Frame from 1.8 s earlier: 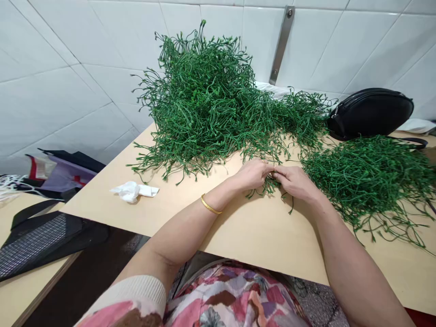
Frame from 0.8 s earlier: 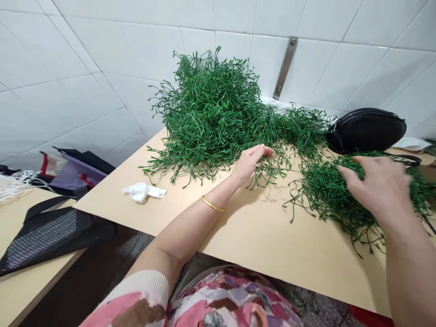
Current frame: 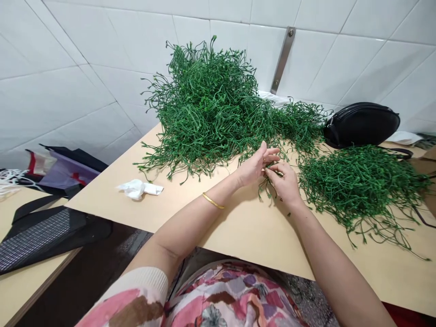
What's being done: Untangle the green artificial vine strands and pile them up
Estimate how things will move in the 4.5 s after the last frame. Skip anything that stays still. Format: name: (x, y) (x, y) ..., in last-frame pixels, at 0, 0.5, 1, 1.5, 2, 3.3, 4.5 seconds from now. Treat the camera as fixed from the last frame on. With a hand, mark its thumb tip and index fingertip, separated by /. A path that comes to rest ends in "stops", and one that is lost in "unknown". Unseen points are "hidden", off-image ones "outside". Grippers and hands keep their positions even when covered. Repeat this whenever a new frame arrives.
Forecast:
green artificial vine strand: (268, 182) (288, 180) (279, 184) (271, 189) (275, 191) (271, 182) (268, 178)
left hand: (268, 141)/(284, 153) (276, 165)/(267, 174) (264, 167)/(262, 169) (258, 159)/(258, 166) (265, 179)/(264, 188) (271, 170)/(269, 170) (272, 170)/(265, 173)
right hand: (267, 171)/(267, 174) (293, 163)/(289, 163) unknown

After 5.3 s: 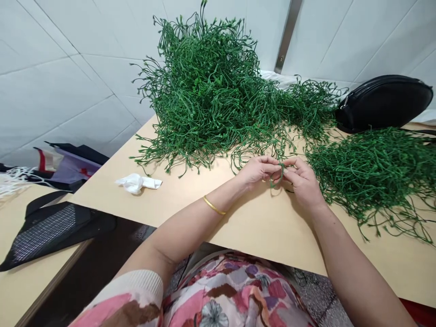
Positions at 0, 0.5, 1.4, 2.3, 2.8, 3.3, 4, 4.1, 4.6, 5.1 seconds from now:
green artificial vine strand: (279, 174) (278, 173) (279, 171) (272, 168) (270, 165) (270, 165) (268, 171) (268, 170) (313, 173) hidden
left hand: (281, 169)/(278, 167) (275, 172)/(276, 172) (281, 156)/(275, 165) (279, 164)/(271, 173) (268, 152)/(268, 159) (271, 156)/(274, 160) (276, 160)/(275, 162) (274, 161)/(273, 163) (268, 159)/(269, 161) (271, 159)/(269, 161)
right hand: (280, 169)/(283, 166) (278, 173)/(274, 175) (282, 171)/(277, 172) (274, 173)/(271, 176) (282, 171)/(276, 174) (274, 164)/(271, 169) (269, 169)/(267, 172) (269, 171)/(267, 177) (324, 160)/(319, 163) (371, 151)/(378, 138)

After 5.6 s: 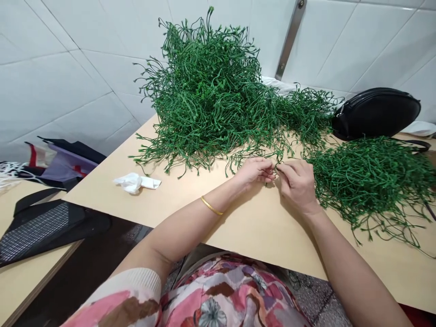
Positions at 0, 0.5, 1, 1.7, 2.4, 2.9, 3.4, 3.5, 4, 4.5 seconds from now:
green artificial vine strand: (276, 166) (278, 181) (280, 181) (283, 183) (276, 185) (274, 188) (298, 177) (290, 178) (277, 175) (276, 178)
left hand: (274, 164)/(272, 167) (272, 171)/(288, 170) (278, 170)/(288, 168) (280, 173)/(277, 177) (276, 176)/(277, 179) (276, 178)/(271, 181) (264, 162)/(261, 165) (266, 163)/(262, 166) (264, 162)/(266, 165) (270, 165)/(267, 171)
right hand: (280, 172)/(275, 169) (284, 172)/(284, 169) (286, 170)/(287, 170) (280, 173)/(284, 176) (278, 178)/(278, 178) (277, 176)/(283, 185) (303, 167)/(306, 178) (295, 161)/(300, 171) (270, 163)/(276, 165) (274, 167)/(275, 166)

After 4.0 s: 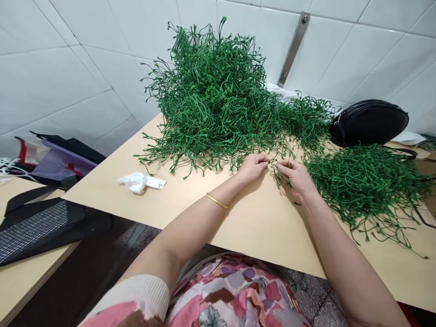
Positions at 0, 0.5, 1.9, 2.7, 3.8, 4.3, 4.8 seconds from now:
green artificial vine strand: (281, 177) (280, 180) (318, 169) hidden hidden hidden hidden
green artificial vine strand: (272, 164) (274, 170) (266, 166) (269, 166) (279, 168) (279, 173) hidden
left hand: (268, 165)/(270, 167) (274, 168)/(271, 173) (266, 164)/(260, 170) (266, 169)/(265, 173) (275, 168)/(274, 174) (269, 170)/(269, 175) (268, 162)/(266, 168)
right hand: (275, 166)/(280, 168) (279, 170)/(279, 168) (331, 154)/(330, 161) (273, 178)/(269, 164) (280, 171)/(274, 165) (279, 177)/(279, 186) (347, 162)/(361, 153)

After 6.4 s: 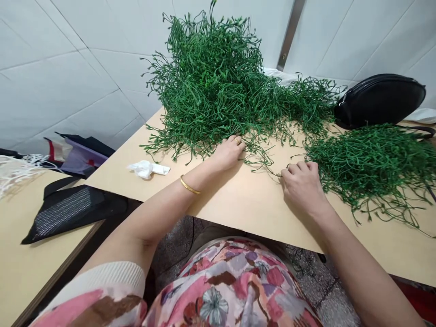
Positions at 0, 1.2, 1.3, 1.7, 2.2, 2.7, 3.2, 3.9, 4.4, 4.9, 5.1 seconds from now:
small tangle of green vine strands: (258, 156) (258, 139) (262, 140) (273, 150) (274, 152) (271, 157) (274, 155) (277, 156) (273, 158) (271, 160) (273, 162)
left hand: (242, 153)/(244, 152) (262, 137)/(253, 136) (266, 140)/(258, 139) (269, 157)/(269, 160) (271, 148)/(271, 149) (264, 157)/(269, 161) (268, 152)/(267, 155) (277, 151)/(276, 162) (276, 155)/(274, 154) (274, 157)/(275, 159) (273, 160)/(275, 165)
right hand: (288, 177)/(286, 179) (292, 171)/(289, 174) (288, 163)/(283, 168) (278, 147)/(278, 151) (273, 153)/(277, 155) (271, 152)/(273, 157) (279, 147)/(283, 150) (279, 148)/(278, 153) (283, 150)/(281, 146) (271, 153)/(276, 159) (272, 156)/(276, 158)

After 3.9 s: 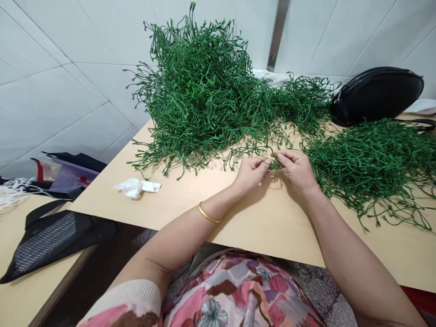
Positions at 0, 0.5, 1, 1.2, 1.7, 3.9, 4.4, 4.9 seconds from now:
small tangle of green vine strands: (275, 163) (271, 166) (269, 168) (271, 170) (272, 166) (265, 164) (266, 163) (264, 161)
left hand: (274, 159)/(274, 169) (273, 163)/(271, 162) (271, 165)/(272, 167) (270, 168)/(273, 173) (270, 157)/(271, 160) unknown
right hand: (276, 155)/(275, 160) (280, 157)/(277, 153) (267, 162)/(273, 167) (269, 164)/(273, 165) (275, 163)/(276, 163) stops

